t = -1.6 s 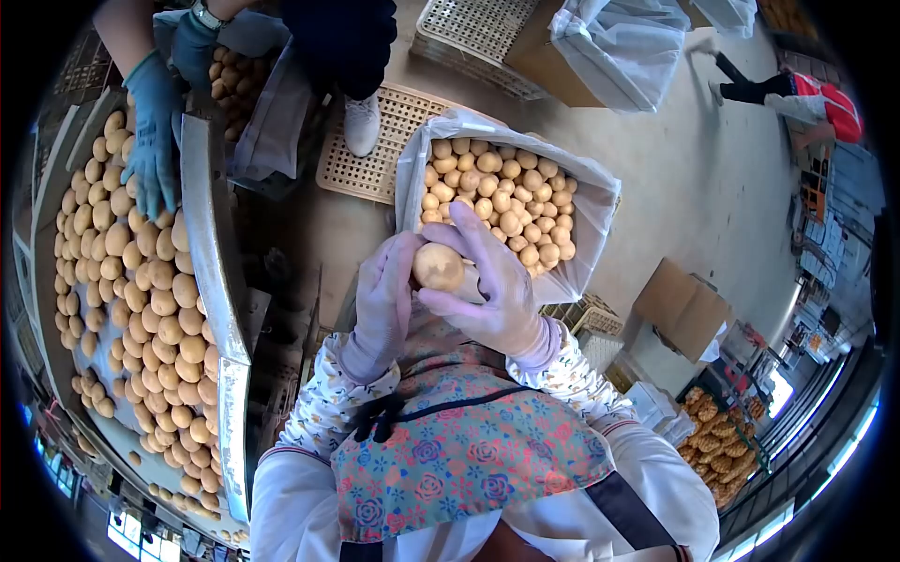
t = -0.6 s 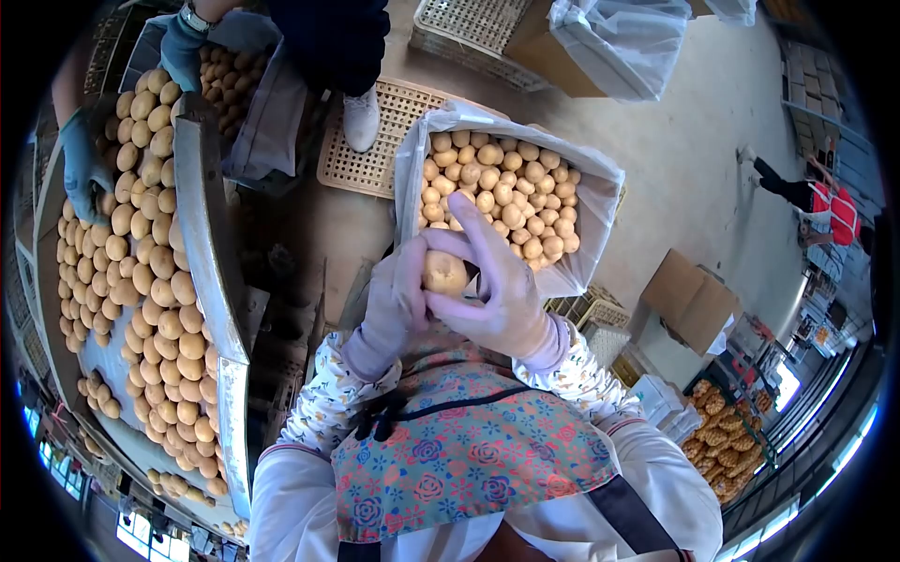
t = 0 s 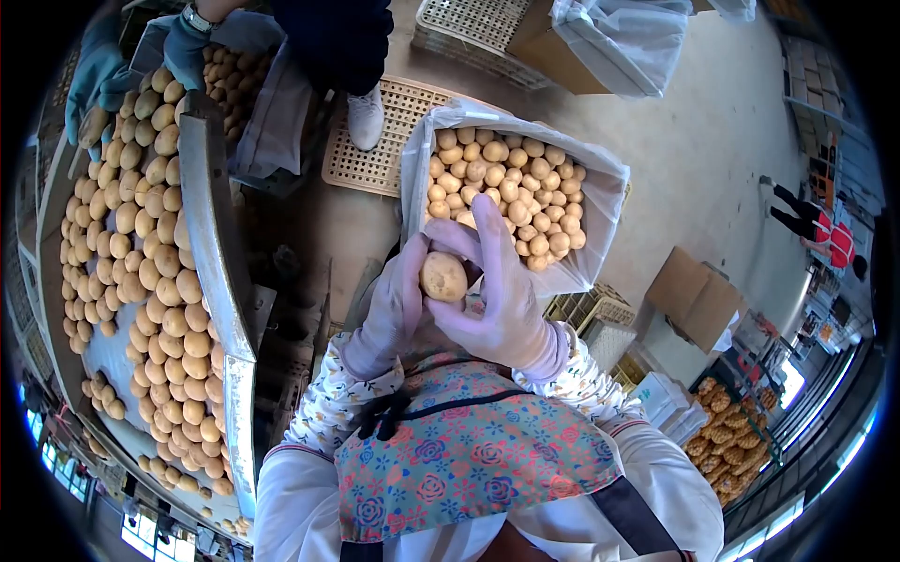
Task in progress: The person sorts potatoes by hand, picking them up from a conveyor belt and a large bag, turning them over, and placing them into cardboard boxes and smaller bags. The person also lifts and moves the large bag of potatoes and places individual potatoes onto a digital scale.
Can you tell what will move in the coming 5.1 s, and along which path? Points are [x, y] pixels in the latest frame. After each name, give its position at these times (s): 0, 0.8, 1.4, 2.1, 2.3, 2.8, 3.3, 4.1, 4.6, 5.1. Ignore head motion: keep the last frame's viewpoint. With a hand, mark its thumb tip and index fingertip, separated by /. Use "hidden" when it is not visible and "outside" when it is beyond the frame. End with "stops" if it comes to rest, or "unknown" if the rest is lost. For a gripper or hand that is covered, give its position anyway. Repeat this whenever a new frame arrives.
cardboard box of potatoes with white liner bag: [510, 197] [510, 197] [540, 227] [512, 205] [497, 204] [499, 216] [499, 212] [488, 214] [490, 210] [511, 197]
round potato with blemish: [443, 277] [506, 289] hidden hidden hidden hidden hidden hidden hidden hidden
left hand: [465, 290]/[453, 252] [496, 312]/[506, 254] [545, 324]/[559, 306] [454, 282]/[433, 274] [424, 264]/[387, 253] [423, 266]/[410, 256] [419, 260]/[405, 257] [410, 262]/[396, 268] [413, 261]/[397, 263] [569, 260]/[549, 226]
right hand: [446, 294]/[483, 190] [505, 311]/[530, 253] [631, 364]/[632, 365] [602, 291]/[602, 284] [570, 277]/[570, 286] [574, 277]/[569, 282] [566, 289]/[565, 286] [539, 204]/[553, 197] [532, 203]/[544, 206] [540, 256]/[548, 220]

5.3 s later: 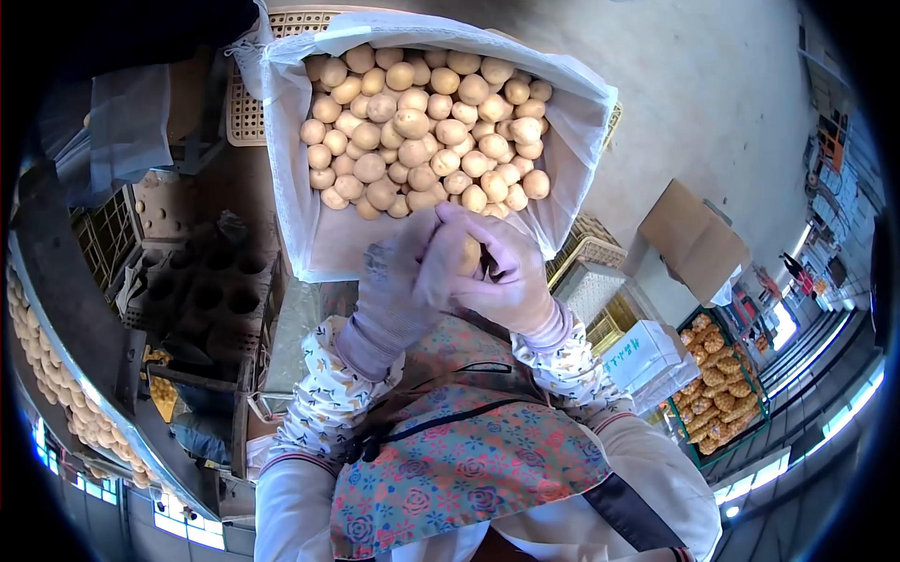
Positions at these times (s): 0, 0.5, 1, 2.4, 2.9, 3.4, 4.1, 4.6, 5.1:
cardboard box of potatoes with white liner bag: [429, 143] [429, 143] [429, 143] [429, 143] [429, 143] [429, 143] [417, 86] [422, 125] [409, 123]
round tan potato: [465, 254] [478, 248] [424, 275] outside hidden hidden hidden hidden hidden
left hand: [462, 249]/[447, 219] [425, 244]/[463, 225] [456, 298]/[432, 248] [169, 461]/[151, 440] [192, 391]/[196, 361] [305, 266]/[321, 261] [256, 179]/[274, 198] [303, 227]/[310, 243] [301, 232]/[313, 245]
right hand: [439, 278]/[447, 209] [485, 284]/[453, 201] [416, 304]/[409, 229] unknown

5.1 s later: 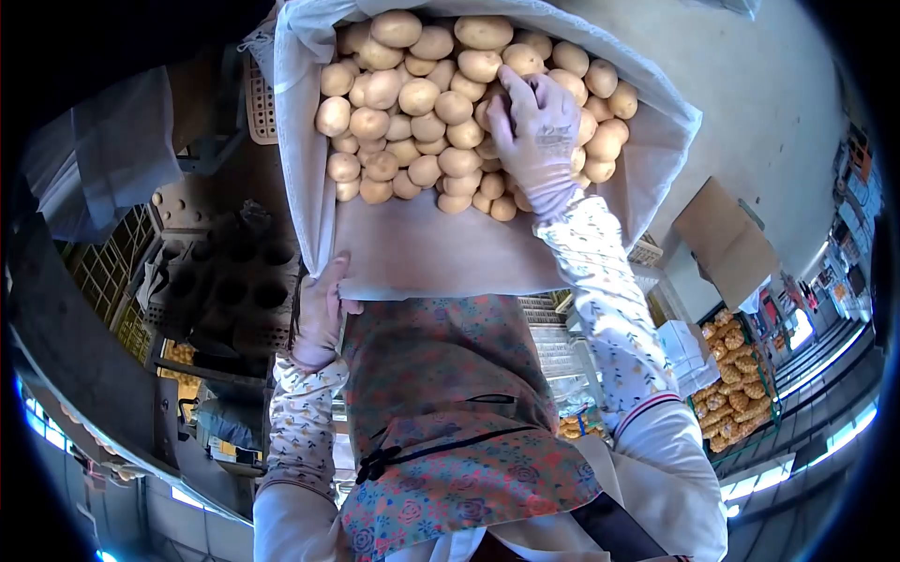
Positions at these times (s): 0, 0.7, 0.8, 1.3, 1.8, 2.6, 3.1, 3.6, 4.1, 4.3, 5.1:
round tan potato: [458, 160] [450, 174] [442, 196] [395, 270] [348, 221] hidden hidden hidden hidden hidden hidden
left hand: [341, 262]/[355, 274] [340, 268]/[340, 246] [338, 271]/[285, 261] [398, 264]/[409, 259] [316, 250]/[274, 222] [298, 117]/[285, 105] stops
right hand: [500, 104]/[509, 75] [443, 190]/[466, 183] [447, 201]/[452, 204] [470, 228]/[448, 213] [475, 151]/[505, 114] [417, 230]/[413, 201] [537, 54]/[568, 52] [468, 73]/[504, 54] [463, 197]/[467, 172] [539, 102]/[575, 77] [412, 256]/[412, 220]

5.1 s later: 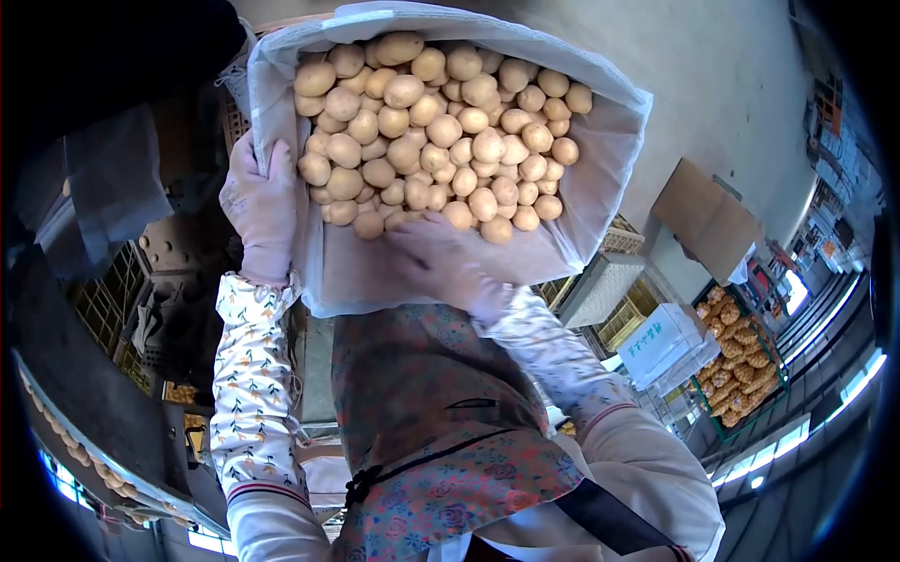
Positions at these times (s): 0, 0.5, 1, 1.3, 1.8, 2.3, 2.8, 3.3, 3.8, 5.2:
cardboard box of potatoes with white liner bag: [439, 149] [440, 151] [442, 150] [440, 148] [444, 138] [432, 143] [376, 148] [420, 145] [422, 139] [422, 137]
left hand: [284, 141]/[263, 131] [282, 141]/[263, 132] [382, 300]/[396, 290] [512, 295]/[517, 307] [565, 245]/[583, 255] [571, 258]/[575, 269] [554, 278]/[560, 298] [573, 259]/[581, 268] [298, 222]/[266, 225] [282, 215]/[266, 222]
right hand: [400, 263]/[396, 230] [568, 239]/[569, 237] [620, 143]/[633, 119] [601, 94]/[603, 81] [595, 84]/[599, 72] [607, 112]/[621, 126] [611, 76]/[613, 90] [608, 87]/[622, 100] [620, 123]/[633, 118] [443, 150]/[465, 98]

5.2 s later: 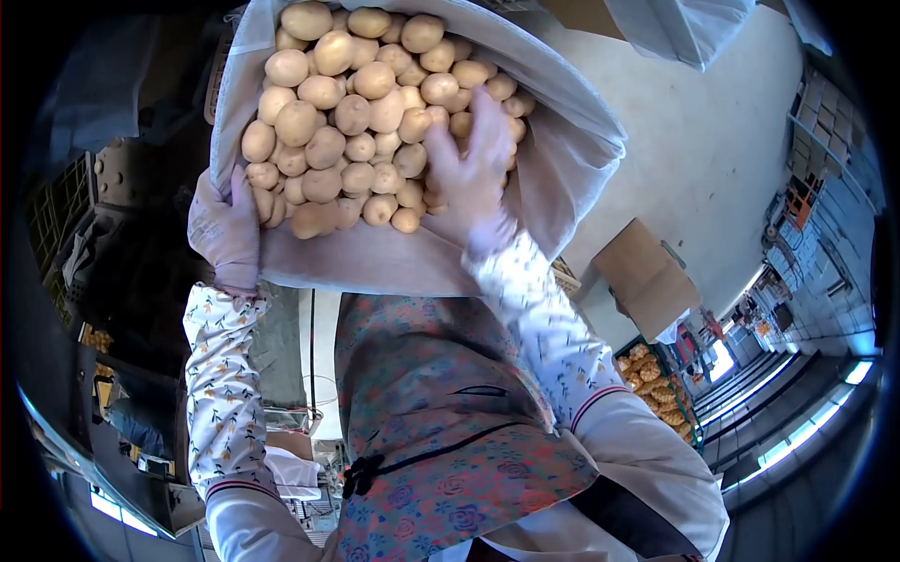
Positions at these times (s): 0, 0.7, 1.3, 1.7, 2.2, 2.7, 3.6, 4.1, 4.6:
cardboard box of potatoes with white liner bag: [397, 133] [405, 137] [404, 131] [401, 138] [404, 140] [400, 139] [375, 134] [333, 154] [374, 187]
left hand: [242, 168]/[224, 172] [243, 165]/[221, 169] [241, 167]/[221, 171] [243, 167]/[221, 174] [245, 166]/[225, 174] [242, 168]/[222, 171] [239, 167]/[226, 165] [243, 175]/[228, 169] [272, 247]/[279, 254]
right hand: [419, 147]/[458, 102] [493, 99]/[515, 91] [355, 283]/[365, 235] [424, 101]/[463, 103] [399, 249]/[405, 225] [409, 206]/[448, 171] [389, 192]/[395, 168] [317, 93]/[298, 57] [356, 19]/outside

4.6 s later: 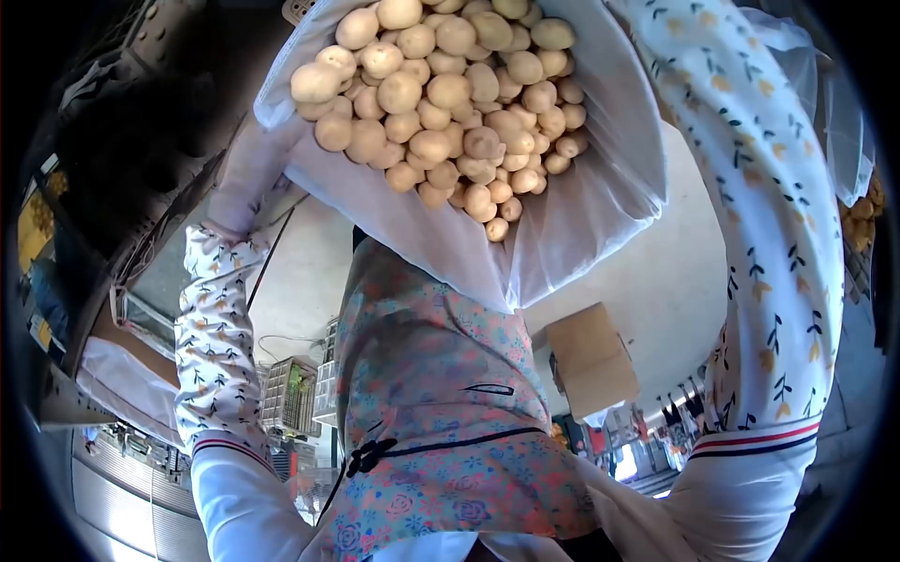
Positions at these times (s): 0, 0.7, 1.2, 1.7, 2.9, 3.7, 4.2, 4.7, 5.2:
cardboard box of potatoes with white liner bag: [457, 119] [486, 151] [486, 150] [489, 137] [492, 139] [493, 137] [494, 136] [481, 136] [490, 123]
pale yellow potato: hidden hidden hidden hidden [476, 190] [510, 227] [505, 240] [608, 310] [553, 449]
left hand: [302, 132]/[299, 149] [317, 163]/[306, 153] [356, 68]/[324, 78] [358, 70]/[328, 79] [361, 72]/[326, 83] [359, 69]/[325, 86] [355, 74]/[325, 80] [352, 77]/[329, 60] [402, 97]/[361, 69]
right hand: outside outside outside [396, 181]/[376, 135] [469, 231]/[478, 134] [552, 207]/[485, 171] [552, 208]/[479, 187] [612, 307]/[599, 293] [556, 456]/[558, 450]

